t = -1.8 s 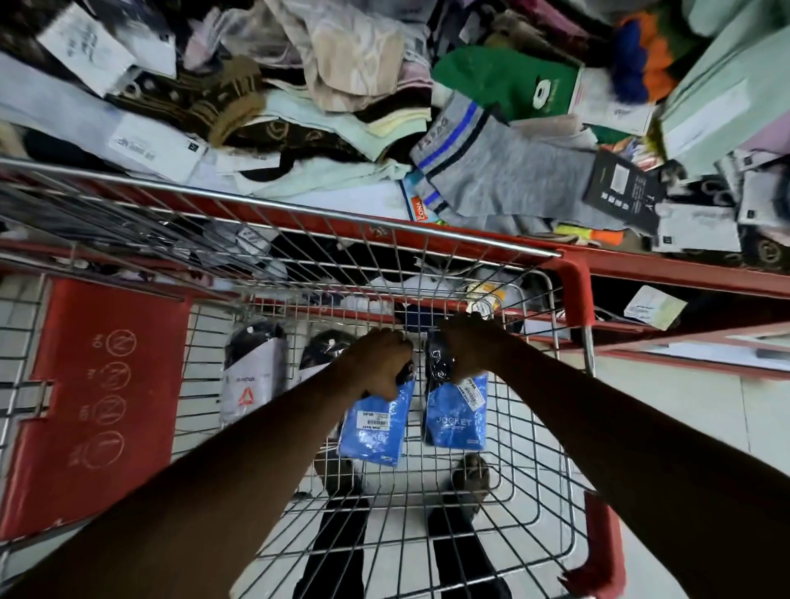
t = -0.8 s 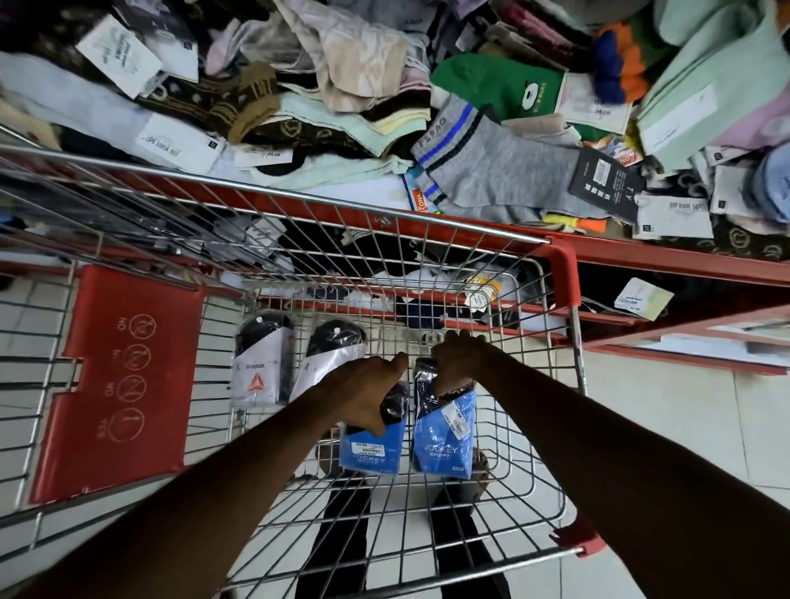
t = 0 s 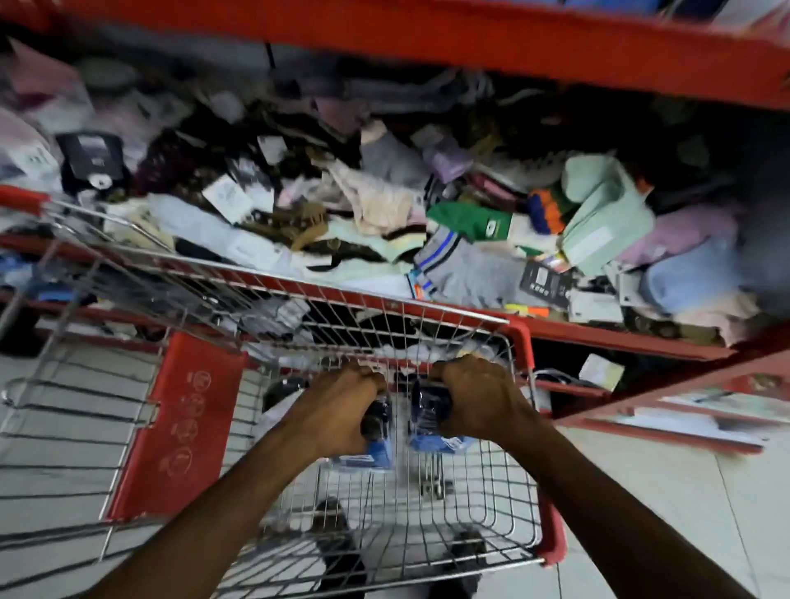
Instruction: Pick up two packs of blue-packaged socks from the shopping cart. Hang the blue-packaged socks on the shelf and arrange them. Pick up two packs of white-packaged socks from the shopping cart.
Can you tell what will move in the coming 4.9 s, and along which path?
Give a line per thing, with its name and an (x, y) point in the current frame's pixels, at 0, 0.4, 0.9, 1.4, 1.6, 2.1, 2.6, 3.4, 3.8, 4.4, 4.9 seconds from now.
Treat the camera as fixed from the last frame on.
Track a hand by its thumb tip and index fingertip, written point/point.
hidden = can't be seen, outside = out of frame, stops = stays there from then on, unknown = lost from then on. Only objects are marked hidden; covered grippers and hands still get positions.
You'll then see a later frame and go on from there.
blue Jockey sock pack: (369, 435) (368, 299) outside outside outside outside outside outside stops
blue Jockey sock pack: (436, 420) (477, 290) outside outside outside outside outside outside stops
white Reebok sock pack: (279, 404) (279, 404) (279, 404) (279, 404) (279, 404) (279, 404) (279, 404) (279, 404) (279, 404) (279, 404) (273, 423)
white Reebok sock pack: (340, 416) (340, 416) (340, 416) (340, 416) (340, 416) (340, 416) (340, 416) (340, 416) (340, 416) (340, 416) (331, 432)
left hand: (369, 433)/(376, 406) (365, 298)/(379, 247) outside outside outside outside outside (498, 52)/outside (334, 335)/(308, 274) (288, 411)/(300, 359) (283, 422)/(293, 397)
right hand: (426, 419)/(432, 388) (485, 293)/(504, 241) outside outside outside outside outside (582, 9)/outside (402, 333)/(401, 259) (332, 410)/(356, 375) (325, 431)/(353, 409)

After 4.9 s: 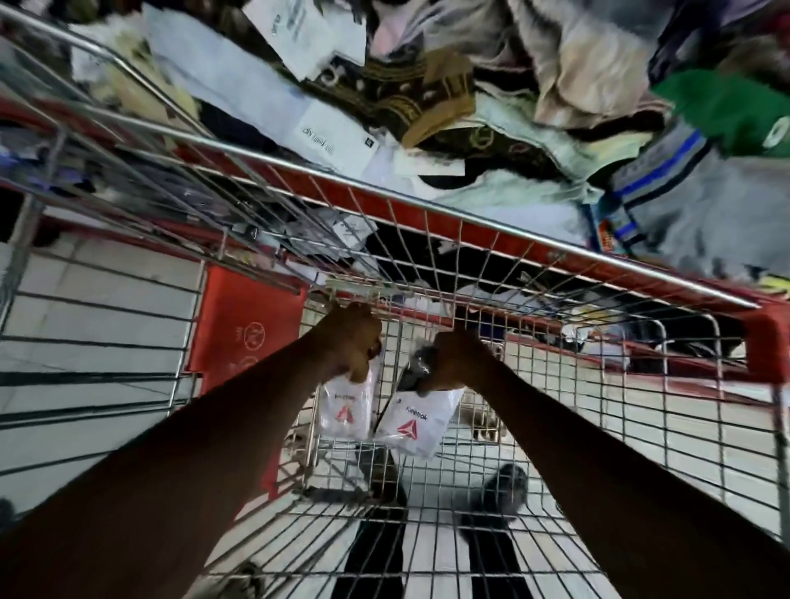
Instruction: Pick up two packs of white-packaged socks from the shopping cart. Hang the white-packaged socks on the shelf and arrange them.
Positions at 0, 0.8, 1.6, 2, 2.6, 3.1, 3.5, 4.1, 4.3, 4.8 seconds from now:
white Reebok sock pack: (349, 393) (416, 368) hidden hidden hidden hidden hidden hidden hidden hidden
white Reebok sock pack: (418, 403) (532, 377) hidden hidden hidden hidden hidden hidden hidden hidden
left hand: (355, 383)/(365, 350) (396, 416)/(427, 346) unknown
right hand: (409, 398)/(434, 365) (543, 387)/(535, 321) unknown

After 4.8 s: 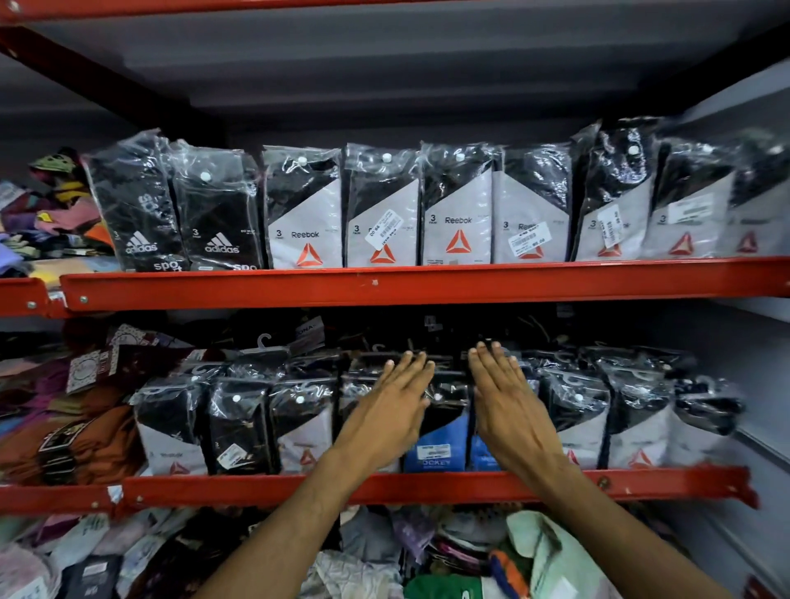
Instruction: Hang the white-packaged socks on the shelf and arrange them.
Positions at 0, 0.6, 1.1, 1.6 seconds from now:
left hand: (425, 393)/(430, 354) (450, 404)/(445, 362) (427, 423)/(419, 369) (315, 434)/(307, 380)
right hand: (481, 387)/(477, 349) (493, 399)/(496, 357) (466, 418)/(476, 365) (358, 430)/(364, 379)

